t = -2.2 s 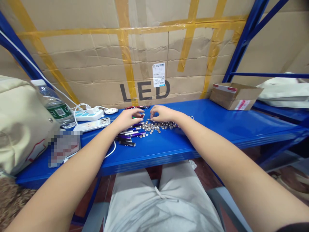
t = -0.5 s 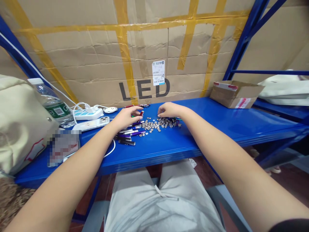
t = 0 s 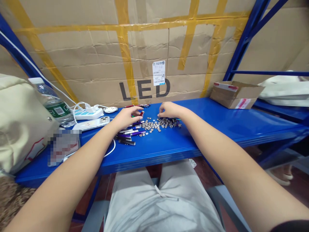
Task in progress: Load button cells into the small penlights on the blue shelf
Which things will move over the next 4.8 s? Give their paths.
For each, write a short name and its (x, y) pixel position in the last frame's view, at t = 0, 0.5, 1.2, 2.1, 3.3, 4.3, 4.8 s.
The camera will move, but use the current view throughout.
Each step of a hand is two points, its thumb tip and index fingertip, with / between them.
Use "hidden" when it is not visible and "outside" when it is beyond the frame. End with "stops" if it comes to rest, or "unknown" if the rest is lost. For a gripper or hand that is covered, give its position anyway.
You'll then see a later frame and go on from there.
left hand: (142, 117)/(144, 110) (144, 114)/(146, 111) (146, 111)/(147, 110) (145, 112)/(147, 111) stops
right hand: (157, 116)/(161, 116) (146, 108)/(149, 111) (147, 106)/(149, 111) (147, 110)/(151, 115) (146, 112)/(149, 114) (148, 114)/(152, 117) (148, 111)/(150, 116)

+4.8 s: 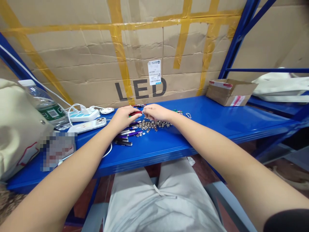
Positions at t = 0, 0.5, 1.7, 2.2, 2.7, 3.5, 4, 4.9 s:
red carabiner clip: hidden hidden hidden (173, 103) (149, 113) (141, 114) stops
right hand: (145, 111)/(146, 116) (147, 111)/(152, 116) unknown

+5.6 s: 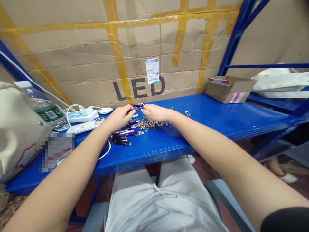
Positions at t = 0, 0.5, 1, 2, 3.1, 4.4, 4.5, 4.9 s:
red penlight: (131, 110) (134, 111) (117, 113) hidden hidden hidden hidden hidden
purple penlight: hidden hidden hidden (126, 109) (137, 111) stops
red carabiner clip: (136, 109) (138, 109) (121, 114) hidden hidden hidden hidden hidden
left hand: (136, 111)/(134, 114) (139, 111)/(136, 114) (121, 110)/(121, 112) (127, 110)/(127, 106) (140, 117)/(140, 112) (134, 115)/(137, 112) stops
right hand: (141, 111)/(146, 115) (141, 111)/(149, 117) (149, 110)/(156, 114) (145, 118)/(146, 118) (141, 106)/(140, 104) (144, 109)/(143, 108) (143, 109)/(142, 109) (141, 114)/(137, 115)

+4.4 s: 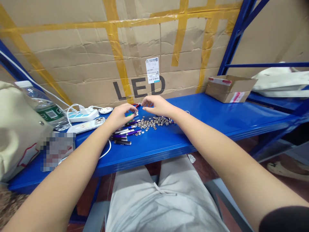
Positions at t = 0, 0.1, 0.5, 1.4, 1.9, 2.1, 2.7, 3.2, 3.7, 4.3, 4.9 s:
right hand: (144, 108)/(143, 107) (143, 109)/(142, 108) (142, 113)/(137, 114) (153, 116)/(150, 116) (151, 118)/(150, 119) (151, 118)/(149, 118) (150, 118)/(150, 118) (141, 113)/(142, 115) (141, 110)/(143, 111) (144, 117)/(143, 117) (141, 109)/(142, 108)

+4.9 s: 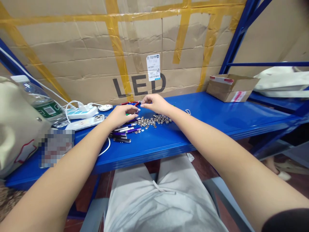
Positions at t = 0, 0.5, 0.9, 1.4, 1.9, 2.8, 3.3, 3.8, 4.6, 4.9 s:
purple penlight: (138, 111) (137, 110) (136, 110) (136, 110) (137, 111) (136, 111) (135, 110) (133, 108) (132, 106) (136, 110)
small penlight end cap: hidden hidden hidden hidden hidden hidden hidden hidden (174, 121) (154, 108)
left hand: (138, 115)/(139, 111) (140, 115)/(139, 110) (138, 115)/(138, 110) (138, 115)/(138, 111) (138, 114)/(138, 111) (137, 115)/(138, 110) (136, 113)/(137, 105) (134, 111)/(133, 105) (133, 111)/(133, 104) (139, 114)/(139, 108)
right hand: (141, 106)/(142, 106) (139, 106)/(139, 107) (143, 108)/(142, 109) (146, 117)/(142, 118) (150, 114)/(145, 115) (139, 109)/(137, 108) (170, 105)/(170, 104) (169, 108)/(171, 106) (174, 123)/(179, 119) (155, 109)/(158, 109)

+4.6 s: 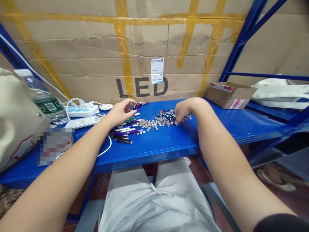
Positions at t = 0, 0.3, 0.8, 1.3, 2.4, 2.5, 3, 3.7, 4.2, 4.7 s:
small penlight end cap: (176, 124) (157, 110) (146, 110) (145, 107) (141, 107) (141, 107) (142, 110) stops
left hand: (136, 112)/(136, 105) (141, 115)/(142, 110) (142, 113)/(144, 110) (143, 111)/(144, 109) (141, 110)/(141, 111) (141, 110)/(141, 111) (141, 112)/(142, 109) (142, 111)/(141, 112) (142, 113)/(141, 111) (142, 114)/(142, 110)
right hand: (175, 126)/(181, 122) (158, 111)/(161, 112) (146, 111)/(148, 111) (143, 106)/(148, 110) (143, 108)/(143, 108) (143, 109)/(143, 109) (143, 110)/(144, 112) (144, 111)/(143, 109) (142, 111)/(142, 111) (142, 110)/(144, 113)

